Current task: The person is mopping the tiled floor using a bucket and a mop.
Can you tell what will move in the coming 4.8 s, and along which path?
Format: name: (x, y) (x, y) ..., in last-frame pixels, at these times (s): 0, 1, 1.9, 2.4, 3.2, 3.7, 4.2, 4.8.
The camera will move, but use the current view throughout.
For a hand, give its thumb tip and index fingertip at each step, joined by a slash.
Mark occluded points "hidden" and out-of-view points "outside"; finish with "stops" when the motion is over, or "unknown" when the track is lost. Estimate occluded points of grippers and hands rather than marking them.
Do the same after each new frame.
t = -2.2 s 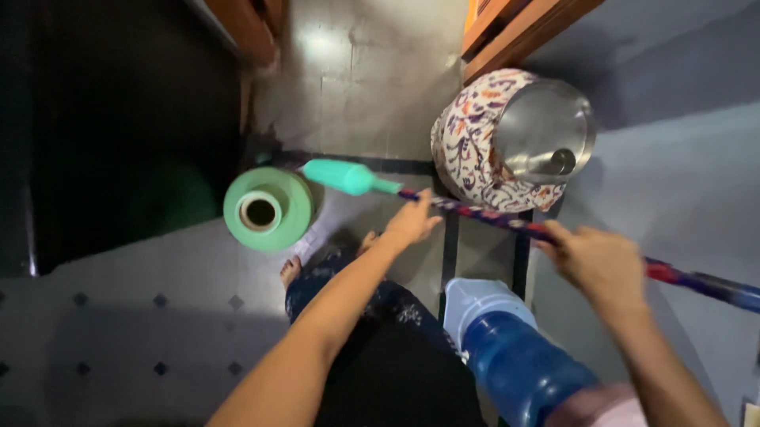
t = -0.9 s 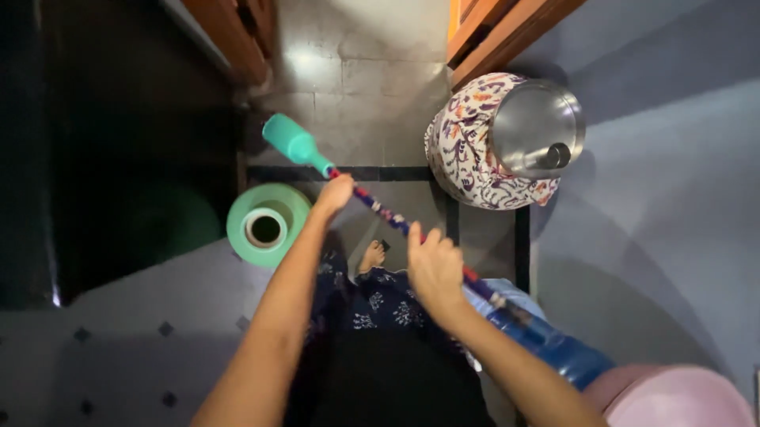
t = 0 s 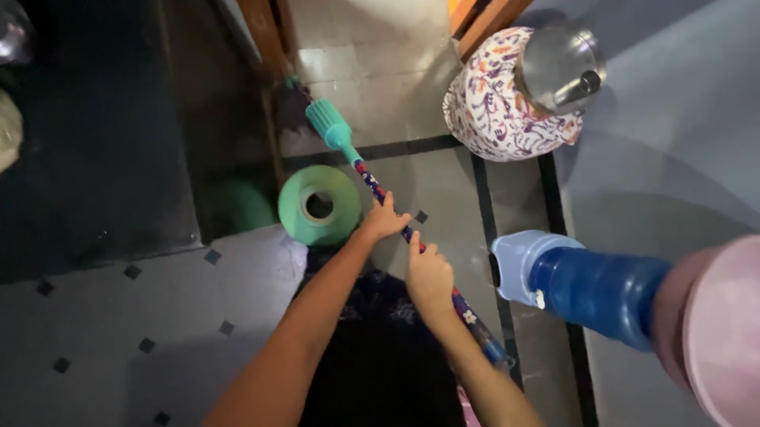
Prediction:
mop with floral handle and green wringer sleeve: (337, 134) (431, 317) (440, 53) (464, 130) (455, 300) (476, 152) (473, 101) (457, 278)
left hand: (408, 217)/(387, 193) outside/(455, 417) (410, 180)/(410, 175) (434, 253)/(421, 226) outside (416, 315)/(408, 298) (396, 260)/(391, 247) (424, 363)/(425, 351)

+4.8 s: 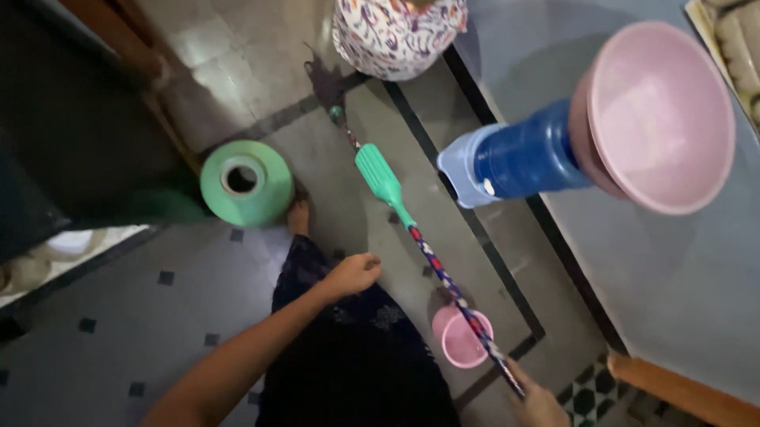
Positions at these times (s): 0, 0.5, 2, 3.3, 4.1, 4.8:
mop with floral handle and green wringer sleeve: (387, 187) (386, 162) (430, 218) (251, 103) (443, 247) (392, 216)
left hand: (376, 270)/(376, 262) (383, 277)/(382, 271) (510, 292)/(506, 252) (361, 126)/(354, 113) (553, 286)/(549, 286) (471, 248)/(467, 248)
right hand: (507, 394)/(511, 359) (517, 329)/(528, 311) (650, 352)/(617, 309) (471, 99)/(431, 81) (721, 360)/(687, 327) (610, 307)/(580, 281)

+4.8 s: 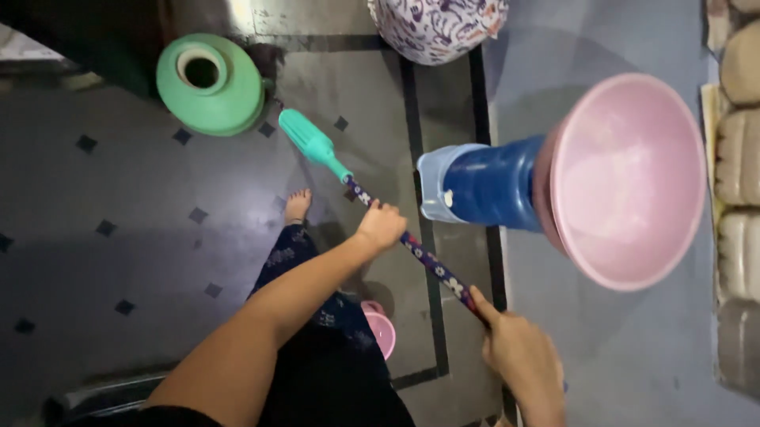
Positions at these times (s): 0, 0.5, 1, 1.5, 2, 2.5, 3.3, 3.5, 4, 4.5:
mop with floral handle and green wringer sleeve: (318, 148) (283, 75) (396, 226) (373, 122) outside (357, 55) (378, 126) (392, 70) (374, 83) (390, 191)
left hand: (394, 229)/(392, 228) (347, 175)/(349, 169) (441, 341)/(458, 321) (381, 217)/(387, 206) (343, 119)/(337, 111) (360, 178)/(345, 155) (353, 214)/(355, 200) (370, 154)/(375, 145) (362, 196)/(361, 162) (359, 285)/(364, 253)
right hand: (487, 328)/(471, 289) (406, 257)/(406, 218) outside/(501, 404) (410, 335)/(424, 291) (325, 147)/(340, 137) (351, 214)/(351, 205) (336, 260)/(339, 255) (363, 186)/(359, 188) (346, 211)/(340, 224) (329, 310)/(323, 314)

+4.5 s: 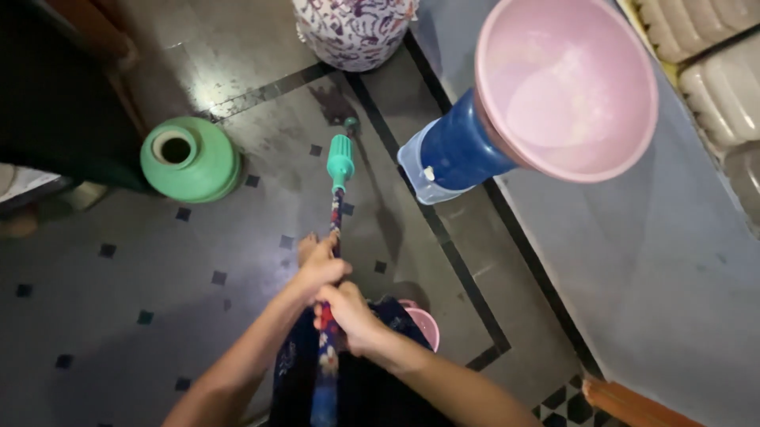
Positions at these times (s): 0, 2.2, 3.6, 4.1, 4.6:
mop with floral handle and green wringer sleeve: (340, 170) (307, 322) (289, 257) (323, 243) (348, 257)
left hand: (347, 264)/(345, 236) (192, 221)/(179, 217) unknown
right hand: (319, 289)/(316, 296) (361, 332)/(355, 333) (387, 317)/(380, 316) (381, 306)/(384, 314) (376, 301)/(377, 306)

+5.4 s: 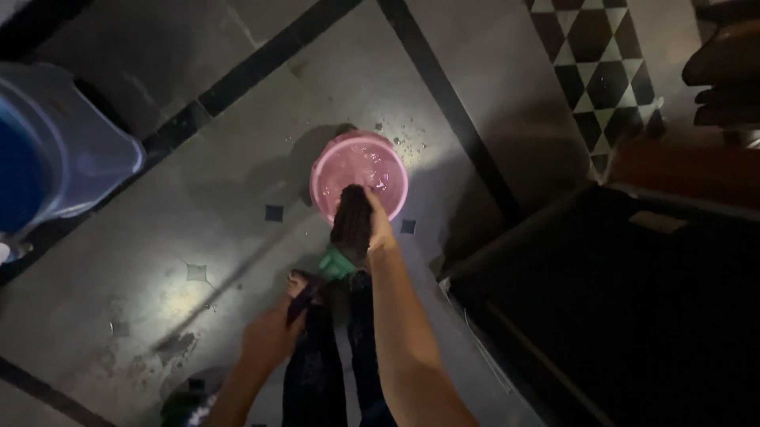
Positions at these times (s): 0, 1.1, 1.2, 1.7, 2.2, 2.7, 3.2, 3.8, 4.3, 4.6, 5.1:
mop with floral handle and green wringer sleeve: (291, 314) (165, 354) (162, 359) (173, 357) (176, 356) (175, 324) (174, 310) (172, 319) (181, 313) (206, 301) (179, 332)
left hand: (304, 312)/(292, 294) (388, 208)/(374, 216) (394, 216)/(378, 222) (372, 226)/(368, 230) (379, 245)/(380, 248) (391, 243)/(374, 232) (375, 221)/(367, 221) (376, 247)/(365, 232) (379, 211)/(364, 205) (324, 170)/(355, 186) (380, 255)/(379, 257)
right hand: (373, 187)/(347, 190) (367, 228)/(366, 219) (366, 229)/(369, 218) (351, 247)/(359, 237) (395, 208)/(398, 190) (401, 173)/(387, 190) (389, 180)/(378, 195) (400, 175)/(367, 187) (396, 181)/(367, 182) (386, 189)/(376, 201) (419, 181)/(397, 177)

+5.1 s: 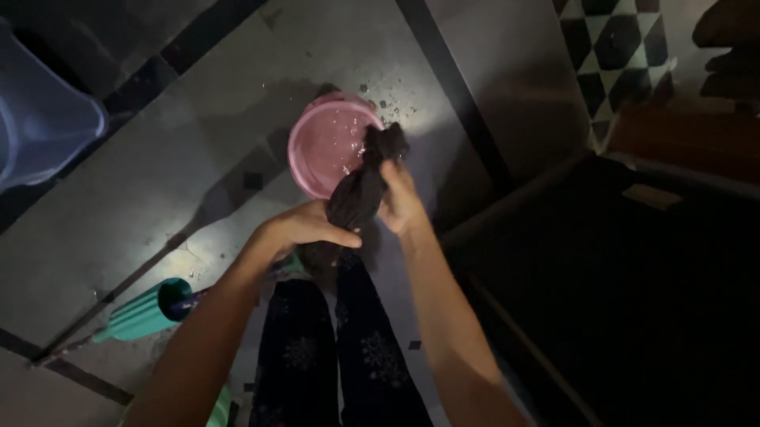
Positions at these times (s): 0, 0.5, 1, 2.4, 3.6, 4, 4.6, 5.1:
mop with floral handle and green wringer sleeve: (142, 313) (153, 303) (144, 294) (153, 290) (109, 303) outside outside outside
left hand: (356, 234)/(357, 235) (361, 218)/(353, 211) (357, 211)/(349, 202) (368, 207)/(366, 209) (343, 216)/(329, 207) (226, 333)/(205, 289) outside unknown
right hand: (400, 155)/(378, 150) (349, 148)/(350, 151) (357, 155)/(371, 145) (373, 139)/(361, 142) (372, 182)/(350, 182) (243, 325)/(247, 297) outside outside

